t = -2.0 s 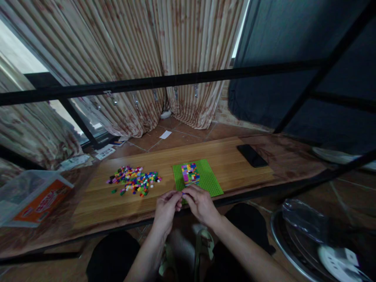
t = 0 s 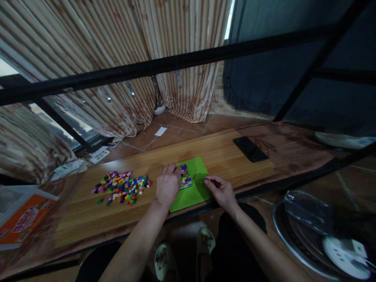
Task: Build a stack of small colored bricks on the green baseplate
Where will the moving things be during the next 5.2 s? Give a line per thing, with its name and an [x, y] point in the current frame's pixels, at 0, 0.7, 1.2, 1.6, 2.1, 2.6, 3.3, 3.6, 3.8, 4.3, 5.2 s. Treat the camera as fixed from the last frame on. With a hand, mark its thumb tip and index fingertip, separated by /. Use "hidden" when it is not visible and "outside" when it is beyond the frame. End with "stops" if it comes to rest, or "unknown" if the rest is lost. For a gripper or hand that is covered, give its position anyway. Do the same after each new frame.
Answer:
small dark purple brick: [205, 179] [199, 176] [189, 170] [185, 168] [185, 168] [181, 167] hidden hidden hidden hidden hidden
left hand: [179, 172]/[180, 174] [176, 173]/[179, 170] [147, 197]/[150, 192] [146, 202]/[150, 197] [146, 201]/[150, 197] [147, 201]/[151, 197] [171, 197]/[169, 186] [171, 197]/[169, 186] [171, 198]/[170, 187] [171, 198]/[170, 187] [132, 212]/[131, 203]
right hand: [206, 181]/[204, 181] [199, 178]/[198, 177] [189, 172]/[190, 172] [186, 170]/[187, 169] [185, 169]/[186, 164] [182, 170]/[182, 165] [181, 170]/[180, 165] [181, 170]/[181, 165] [180, 170]/[180, 166] [181, 168]/[181, 167] [207, 177]/[207, 175]

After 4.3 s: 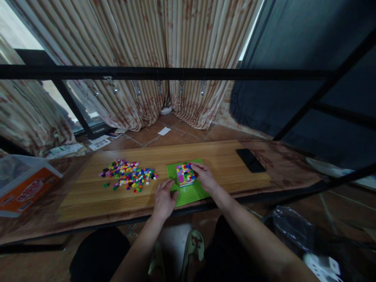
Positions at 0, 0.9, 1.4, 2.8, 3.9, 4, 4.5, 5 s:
small lime green brick: hidden hidden hidden [210, 182] [203, 177] [201, 177] [189, 166] [192, 165]
left hand: [176, 192]/[176, 182] [138, 199]/[138, 190] [139, 193]/[139, 190] [188, 179]/[185, 178] [198, 174]/[196, 180] [204, 177]/[200, 180] [190, 168]/[188, 170] [192, 166]/[191, 167]
right hand: [191, 165]/[190, 164] [211, 178]/[210, 177] [210, 179]/[210, 179] [211, 184]/[208, 183] [203, 180]/[201, 176] [200, 181]/[198, 177] [206, 175]/[201, 173] [205, 171]/[200, 169]

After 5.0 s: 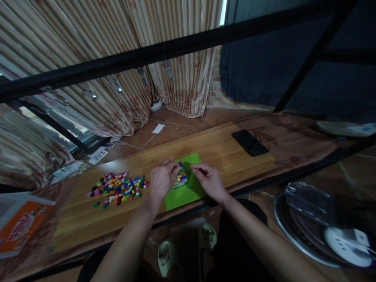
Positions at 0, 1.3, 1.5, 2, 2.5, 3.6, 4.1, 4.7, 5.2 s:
small red brick: hidden [167, 167] [167, 167] [160, 187] [162, 212] [170, 186] [174, 167] [176, 166] hidden
left hand: [180, 168]/[179, 168] [174, 166]/[173, 166] [175, 165]/[174, 166] [158, 175]/[165, 177] [143, 198]/[165, 192] [171, 184]/[174, 188] [174, 169]/[175, 173] [177, 165]/[174, 173] [175, 165]/[171, 172]
right hand: [194, 170]/[189, 169] [179, 165]/[177, 161] [179, 165]/[177, 163] [189, 160]/[188, 158] [169, 209]/[161, 208] [178, 190]/[175, 188] [195, 177]/[194, 177] [194, 169]/[193, 169] [184, 169]/[177, 162]

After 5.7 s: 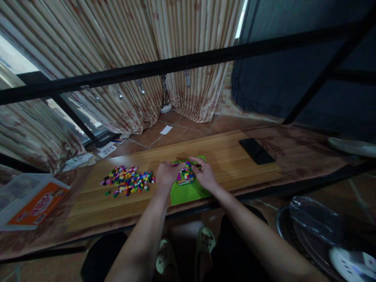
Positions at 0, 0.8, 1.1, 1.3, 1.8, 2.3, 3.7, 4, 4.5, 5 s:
left hand: [183, 163]/[176, 170] [176, 170]/[173, 167] [177, 168]/[178, 166] [177, 167]/[177, 165] [174, 167]/[178, 164] [177, 164]/[179, 163] [184, 164]/[182, 161] [184, 164]/[182, 160] [143, 191]/[144, 188] [147, 192]/[147, 185]
right hand: [193, 166]/[188, 158] [219, 168]/[215, 166] [220, 168]/[215, 166] stops

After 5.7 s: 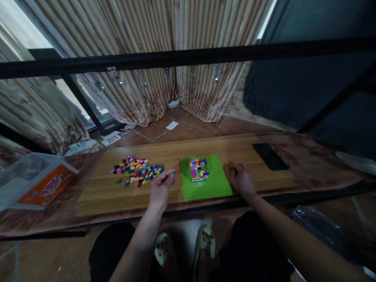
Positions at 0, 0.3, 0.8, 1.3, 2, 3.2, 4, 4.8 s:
small dark green brick: [175, 173] [183, 166] [192, 160] hidden hidden hidden hidden hidden
left hand: [176, 174]/[175, 171] [185, 167]/[183, 166] [189, 162]/[194, 161] [192, 163]/[197, 152] [194, 163]/[196, 150] [200, 160]/[198, 158] [153, 182]/[154, 180] [158, 180]/[160, 179]

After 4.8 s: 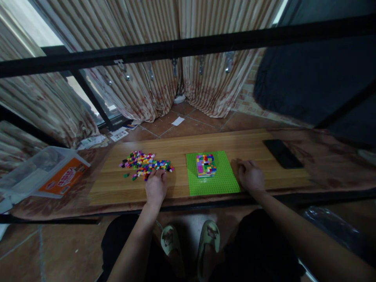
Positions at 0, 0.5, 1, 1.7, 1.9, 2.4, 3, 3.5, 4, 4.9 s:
left hand: [165, 174]/[166, 173] [199, 158]/[199, 158] [200, 158]/[201, 158] [202, 158]/[202, 155] [202, 158]/[202, 155] [185, 160]/[184, 157] [169, 173]/[171, 169] [170, 172]/[172, 169] [169, 171]/[171, 169] [167, 171]/[171, 167]

